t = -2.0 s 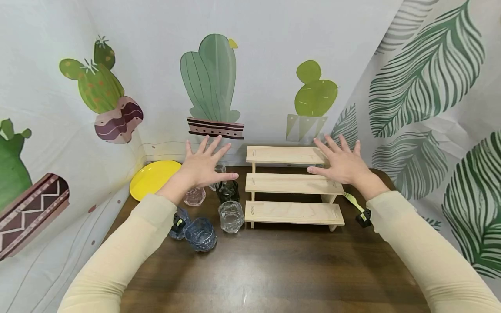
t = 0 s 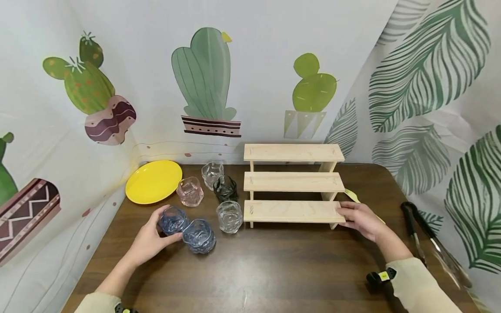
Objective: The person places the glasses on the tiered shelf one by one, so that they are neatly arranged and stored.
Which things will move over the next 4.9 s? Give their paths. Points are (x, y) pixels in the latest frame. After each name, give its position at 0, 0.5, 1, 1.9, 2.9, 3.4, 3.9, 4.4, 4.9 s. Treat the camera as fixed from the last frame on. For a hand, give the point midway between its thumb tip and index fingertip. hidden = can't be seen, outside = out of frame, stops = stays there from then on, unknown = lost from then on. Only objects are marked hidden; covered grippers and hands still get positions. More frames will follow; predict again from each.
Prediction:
blue glass: (173, 222) (171, 221) (164, 207) (215, 172) (292, 146) (312, 138) (319, 139) stops
left hand: (175, 221) (173, 220) (165, 204) (219, 169) (296, 139) (315, 132) (321, 133) (320, 132) (307, 135)

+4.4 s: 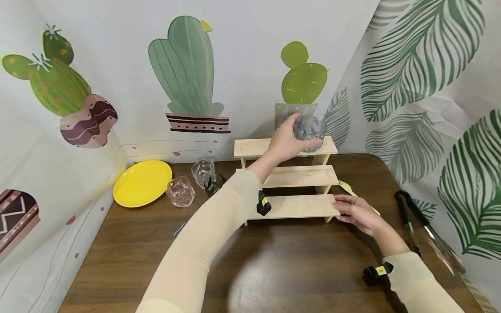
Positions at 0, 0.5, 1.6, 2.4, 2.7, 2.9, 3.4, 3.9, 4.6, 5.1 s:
pink glass: (181, 192) (181, 192) (181, 192) (179, 191) (179, 191) (178, 191) (178, 191) (171, 186) (188, 161) (215, 141)
left hand: (311, 125) (298, 130) (175, 180) (177, 187) (178, 188) (179, 188) (178, 188) (170, 181) (187, 152) (218, 135)

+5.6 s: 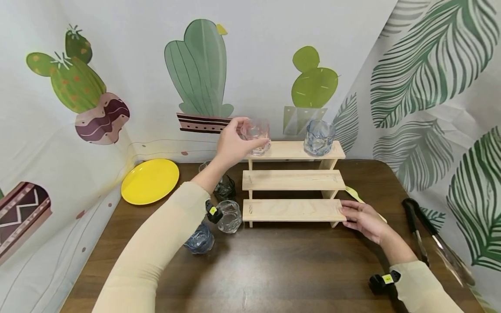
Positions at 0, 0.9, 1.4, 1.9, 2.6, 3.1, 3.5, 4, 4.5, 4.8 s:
pink glass: (256, 136) (269, 138) stops
blue glass: (200, 240) (200, 240) (200, 240) (200, 240) (200, 240) (195, 239) (195, 238) (196, 241) (202, 242) (212, 236)
left hand: (259, 129) (273, 131) (265, 132) (244, 155) (202, 224) (200, 238) (199, 236) (200, 240) (206, 242) (216, 236)

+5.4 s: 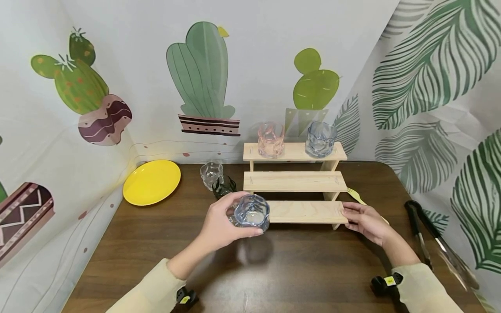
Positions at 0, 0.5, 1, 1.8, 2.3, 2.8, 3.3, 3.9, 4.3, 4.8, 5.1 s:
blue glass: (251, 214) (286, 190) (313, 177) (322, 173) stops
left hand: (257, 214) (291, 189) (318, 175) (326, 169) (325, 169) (305, 179) (250, 199) (231, 214) (231, 215) stops

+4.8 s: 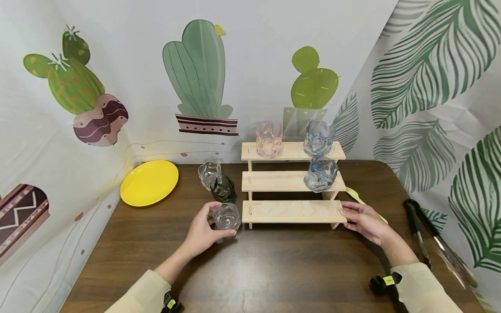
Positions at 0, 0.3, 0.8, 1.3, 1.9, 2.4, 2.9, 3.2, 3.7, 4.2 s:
clear glass: (226, 217) (224, 218) (231, 205) (249, 186) (268, 174) stops
left hand: (228, 219) (227, 218) (233, 204) (251, 185) (271, 171) (273, 169) (272, 169) (257, 173) (219, 178) (222, 187)

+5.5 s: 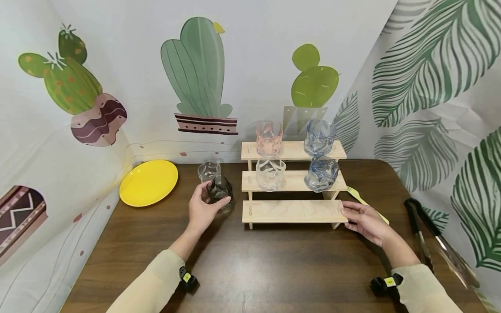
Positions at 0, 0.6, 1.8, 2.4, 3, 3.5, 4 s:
dark smoky glass: (219, 191) (224, 199) (309, 210) (322, 207) stops
left hand: (221, 190) (226, 200) (314, 212) (325, 208) (326, 207) (301, 213) (240, 205)

